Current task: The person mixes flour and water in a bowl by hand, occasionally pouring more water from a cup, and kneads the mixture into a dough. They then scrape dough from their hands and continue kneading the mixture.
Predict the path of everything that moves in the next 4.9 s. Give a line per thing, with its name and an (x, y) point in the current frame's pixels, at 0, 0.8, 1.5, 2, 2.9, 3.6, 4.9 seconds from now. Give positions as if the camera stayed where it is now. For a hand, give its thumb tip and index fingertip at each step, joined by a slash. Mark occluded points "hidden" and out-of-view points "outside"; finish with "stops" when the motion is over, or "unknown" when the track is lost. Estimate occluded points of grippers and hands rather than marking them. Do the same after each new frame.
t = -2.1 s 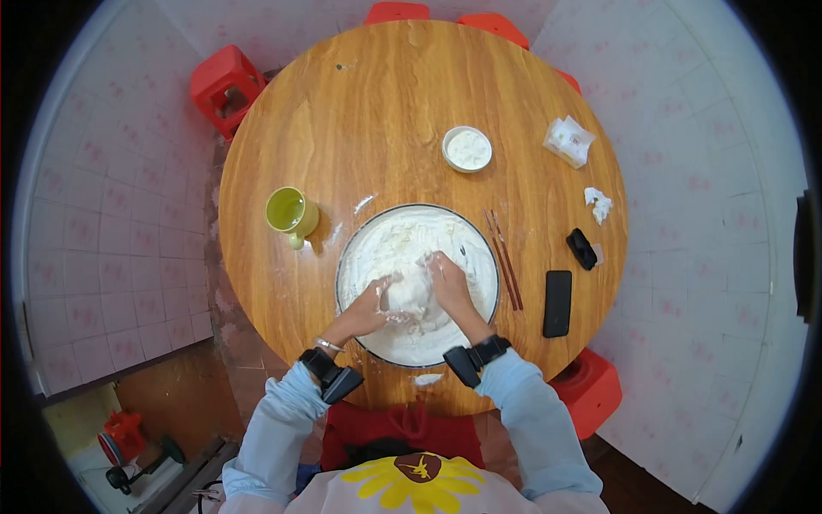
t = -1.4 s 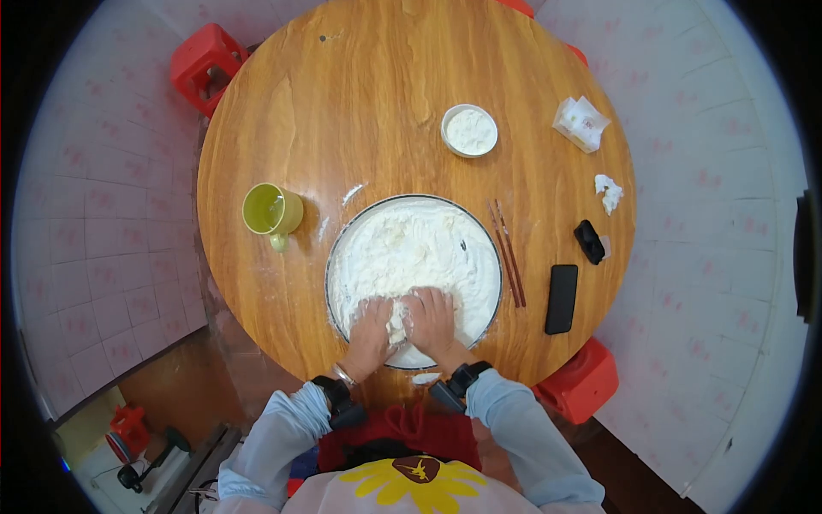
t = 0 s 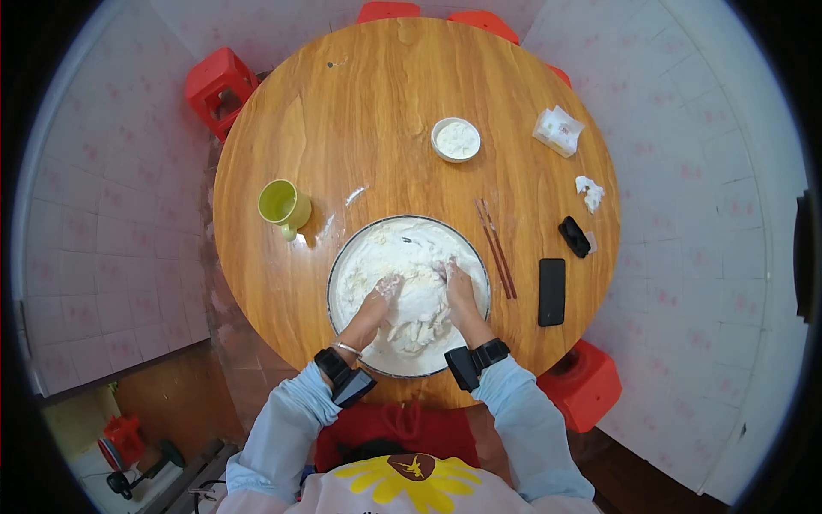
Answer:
white dough lump: (419, 306) (387, 327) (395, 301) (387, 325) (403, 294) (394, 330) (390, 311)
left hand: (395, 279)/(399, 277) (389, 343)/(383, 304) (383, 291)/(375, 271) (393, 345)/(378, 307) (400, 302)/(389, 263) (389, 350)/(383, 309) (395, 333)/(383, 287)
right hand: (449, 261)/(437, 266) (394, 325)/(396, 316) (412, 260)/(412, 263) (393, 314)/(396, 302) (421, 251)/(416, 255) (401, 336)/(401, 314) (398, 315)/(396, 290)

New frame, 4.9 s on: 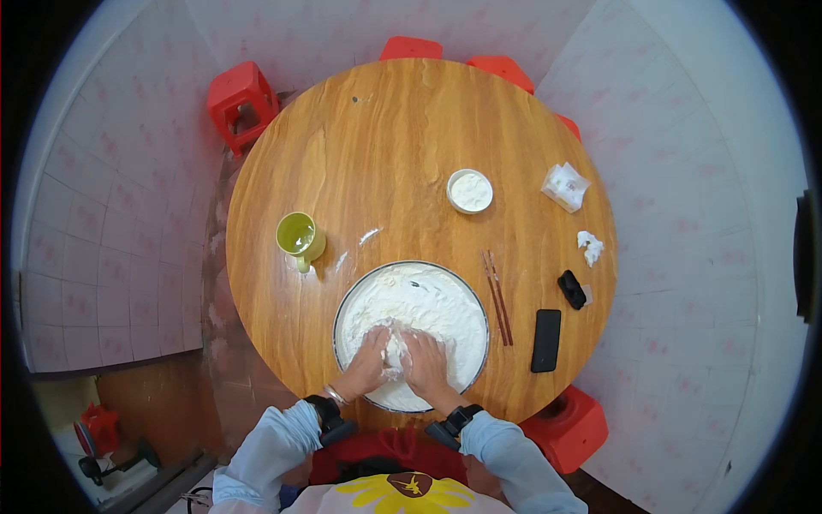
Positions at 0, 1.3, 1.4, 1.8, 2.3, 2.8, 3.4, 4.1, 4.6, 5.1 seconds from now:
white dough lump: (396, 351) (419, 340) stops
left hand: (398, 371)/(391, 327) (401, 343)/(388, 300) (399, 345)/(386, 303) (396, 345)/(385, 304) (396, 344)/(386, 305) (397, 345)/(386, 303) (399, 339)/(389, 298) (395, 344)/(383, 302) stops
right hand: (403, 354)/(403, 332) (456, 327)/(463, 323) (454, 333)/(461, 331) (456, 340)/(447, 329) unknown

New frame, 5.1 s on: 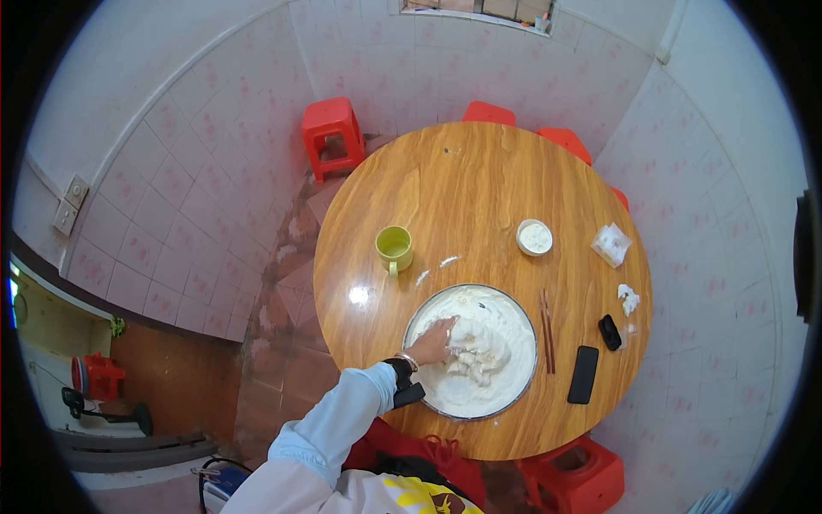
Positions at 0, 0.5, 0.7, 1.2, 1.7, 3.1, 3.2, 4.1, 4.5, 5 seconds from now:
white dough lump: (477, 348) (477, 349) (477, 347) (477, 348) (478, 351) (474, 347) (477, 349) (465, 369) (464, 348) (475, 345)
left hand: (459, 352)/(456, 316) (462, 352)/(456, 318) (462, 352)/(455, 318) (459, 352)/(457, 317) (465, 343)/(455, 318) (469, 353)/(454, 331) (470, 358)/(451, 338) (460, 389)/(465, 364) (462, 359)/(465, 337) (464, 346)/(455, 326)
right hand: (681, 422)/(716, 400) (676, 446)/(714, 417) (677, 436)/(715, 408) (676, 451)/(718, 424) (644, 346)/(643, 330) (490, 313)/(489, 315) (507, 312)/(504, 311) (474, 361)/(480, 347) (469, 336)/(472, 324) (514, 309)/(510, 314)

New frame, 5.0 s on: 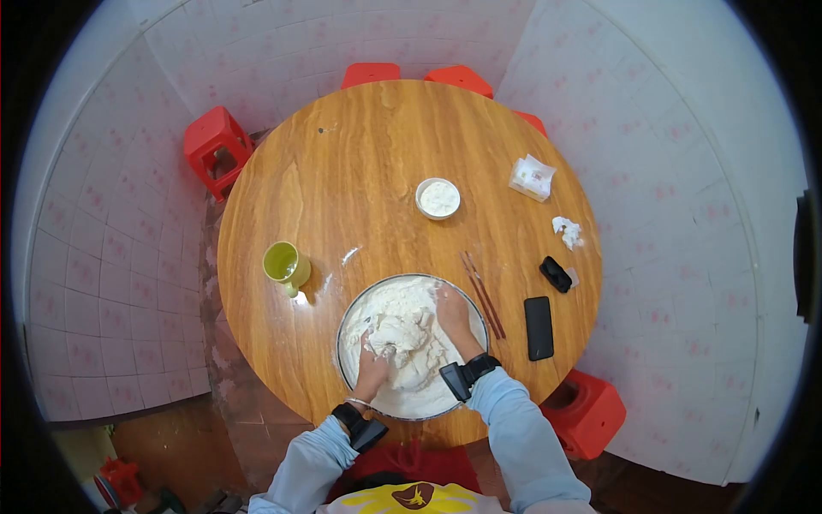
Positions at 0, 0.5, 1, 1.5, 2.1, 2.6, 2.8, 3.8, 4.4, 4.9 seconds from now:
white dough lump: (405, 341) (407, 344) (395, 374) (389, 342) (406, 353) (390, 357) (388, 343) (397, 336) (419, 339) (419, 339)
left hand: (392, 347)/(376, 326) (385, 324)/(385, 317) (394, 394)/(385, 355) (382, 351)/(377, 318) (405, 370)/(400, 332) (391, 366)/(382, 335) (385, 350)/(379, 321) (390, 342)/(378, 316) (368, 371)/(360, 349) (388, 366)/(372, 352)
right hand: (434, 289)/(433, 293) (425, 306)/(419, 321) (403, 370)/(405, 345) (399, 322)/(402, 319) (412, 321)/(407, 317) (387, 362)/(390, 343) (393, 328)/(396, 316) (410, 322)/(413, 304) (470, 356)/(473, 344) (439, 375)/(450, 368)

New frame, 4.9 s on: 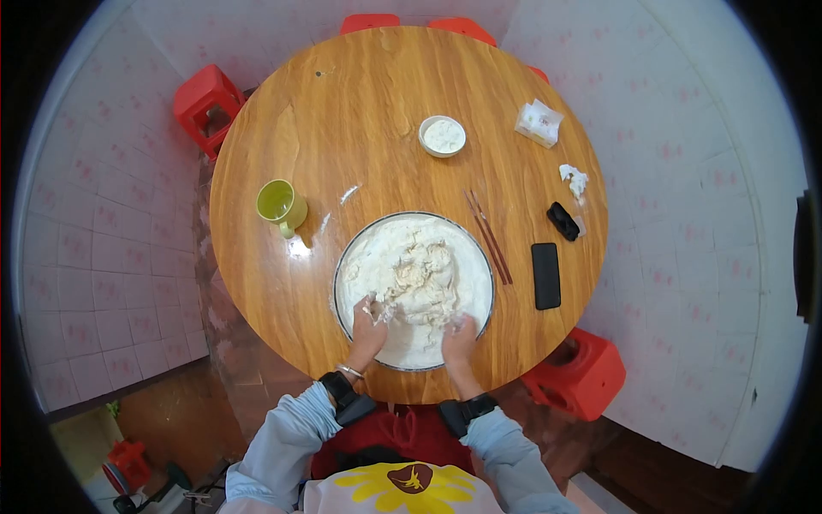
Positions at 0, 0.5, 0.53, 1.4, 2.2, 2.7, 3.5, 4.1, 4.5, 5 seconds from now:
white dough lump: (423, 281) (420, 289) (420, 288) (402, 295) (409, 293) (398, 328) (395, 274) (399, 306) (407, 324) (403, 288)
left hand: (390, 311)/(372, 297) (395, 286)/(382, 272) (393, 287)/(380, 271) (362, 315)/(374, 298) (391, 261)/(389, 259) (391, 351)/(390, 326) (389, 282)/(381, 259) (402, 320)/(388, 288) (405, 344)/(402, 302) (400, 297)/(393, 271)
right hand: (444, 321)/(454, 314) (433, 279)/(444, 266) (434, 279)/(443, 266) (442, 317)/(431, 309) (422, 249)/(418, 255) (402, 333)/(410, 332) (404, 243)/(410, 246) (409, 295)/(411, 288) (414, 327)/(415, 314) (408, 258)/(414, 258)

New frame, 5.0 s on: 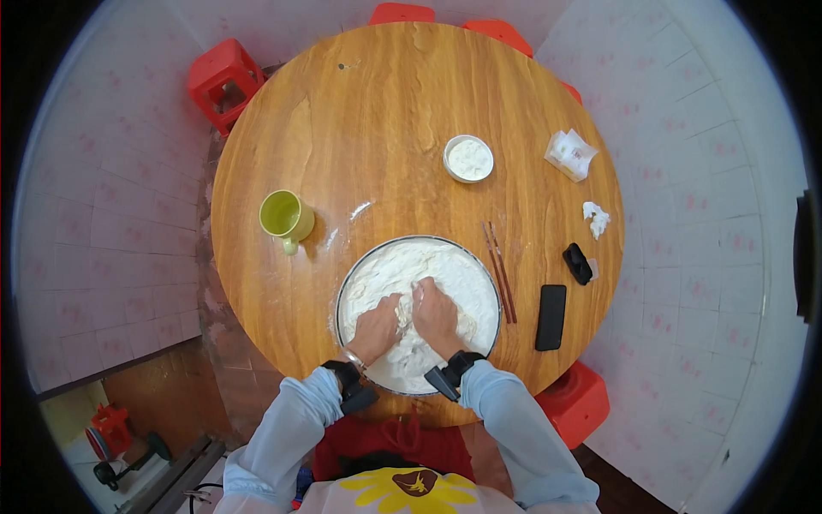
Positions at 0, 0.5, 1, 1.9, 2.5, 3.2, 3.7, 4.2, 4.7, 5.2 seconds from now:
white dough lump: (406, 320) (409, 332) (419, 345) (417, 317) (406, 330) (421, 314) (403, 356) (403, 323) (408, 324) (402, 346)
left hand: (402, 327)/(398, 300) (407, 348)/(409, 314) (393, 380)/(402, 357) (411, 318)/(400, 288) (403, 348)/(401, 316) (410, 331)/(414, 295) (399, 373)/(403, 328) (401, 332)/(402, 303) (399, 334)/(398, 307) (396, 361)/(395, 335)
right hand: (415, 291)/(422, 291) (430, 310)/(429, 301) (458, 333)/(459, 325) (445, 289)/(434, 287) (408, 333)/(413, 310) (450, 288)/(447, 283) (413, 356)/(416, 339) (413, 312)/(416, 300) (421, 292)/(420, 282) (404, 280)/(398, 272)

